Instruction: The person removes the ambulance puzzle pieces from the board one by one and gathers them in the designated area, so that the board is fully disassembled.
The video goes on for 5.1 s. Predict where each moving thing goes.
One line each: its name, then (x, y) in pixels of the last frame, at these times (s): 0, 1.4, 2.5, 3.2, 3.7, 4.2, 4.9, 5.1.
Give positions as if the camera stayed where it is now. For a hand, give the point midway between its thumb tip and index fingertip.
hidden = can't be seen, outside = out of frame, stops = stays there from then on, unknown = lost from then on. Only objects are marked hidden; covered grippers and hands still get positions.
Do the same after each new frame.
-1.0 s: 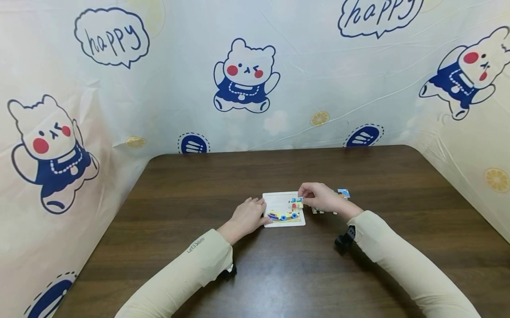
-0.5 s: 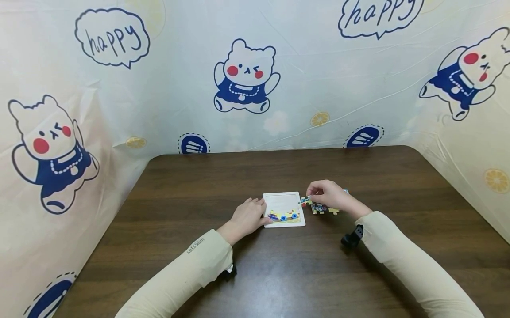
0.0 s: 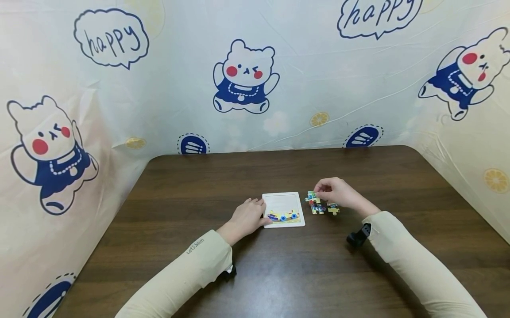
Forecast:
puzzle piece with red, blue and green picture: (312, 198) (341, 196) (349, 207) stops
right hand: (309, 195) (337, 193) (345, 202) (344, 201) (344, 198) (337, 196) (318, 195) (312, 195)

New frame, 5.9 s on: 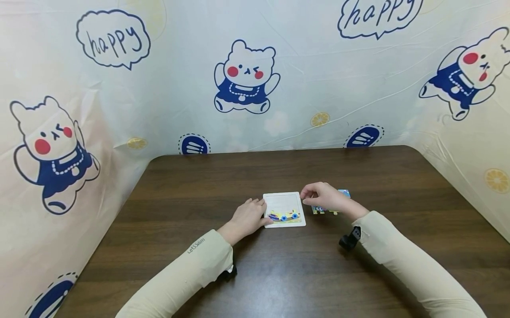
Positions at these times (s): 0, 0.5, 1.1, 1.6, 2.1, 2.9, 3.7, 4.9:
yellow corner puzzle piece with blue stripe: (273, 217) (273, 217) (273, 217) (273, 217) (272, 217) (272, 217) (274, 215) (287, 204)
right hand: (296, 201) (287, 205) (275, 210) (268, 214) (265, 214) (266, 216) (268, 210) (281, 200)

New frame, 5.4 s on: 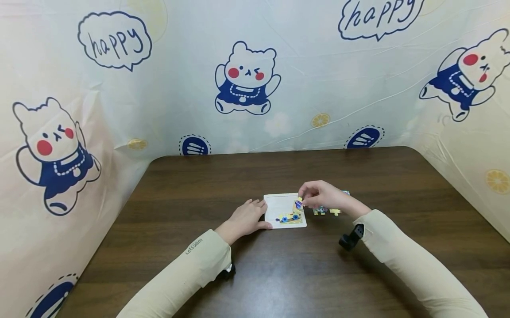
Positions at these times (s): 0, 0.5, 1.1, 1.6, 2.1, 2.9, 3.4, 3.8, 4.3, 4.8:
yellow corner puzzle piece with blue stripe: (298, 205) (310, 210) (321, 220) (324, 223) stops
right hand: (293, 201) (306, 204) (316, 214) (317, 218) (317, 217) (300, 207) (284, 211) (280, 217) (282, 220) (281, 215)

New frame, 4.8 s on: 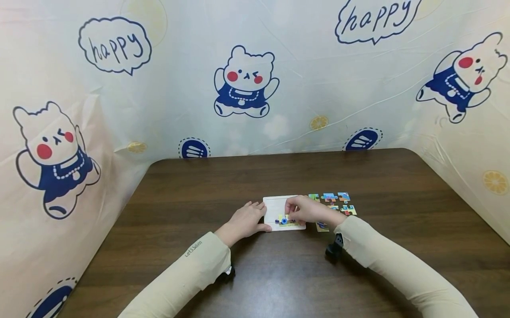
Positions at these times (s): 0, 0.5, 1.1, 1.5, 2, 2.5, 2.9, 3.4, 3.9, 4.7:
yellow edge puzzle piece with blue wheel: (284, 221) (285, 221) (286, 218) (294, 214) (309, 211) (329, 215) (338, 223) stops
right hand: (280, 217) (281, 217) (284, 214) (292, 210) (308, 206) (327, 210) (335, 217) (336, 218) (331, 213) (300, 209)

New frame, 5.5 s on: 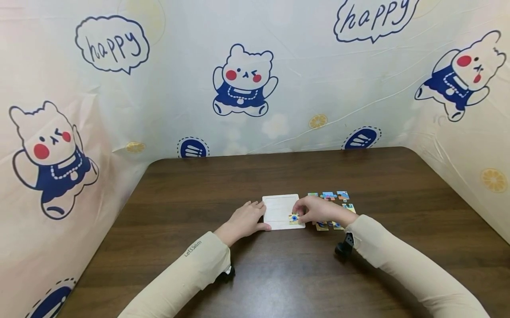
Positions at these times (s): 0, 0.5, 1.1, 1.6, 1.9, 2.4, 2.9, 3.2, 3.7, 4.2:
yellow corner puzzle piece with blue wheel: (295, 218) (294, 218) (295, 218) (294, 217) (294, 217) (300, 212) (312, 208) (323, 208) (344, 213) hidden
right hand: (290, 219) (289, 216) (290, 216) (290, 214) (289, 213) (296, 207) (308, 204) (320, 203) (340, 207) unknown

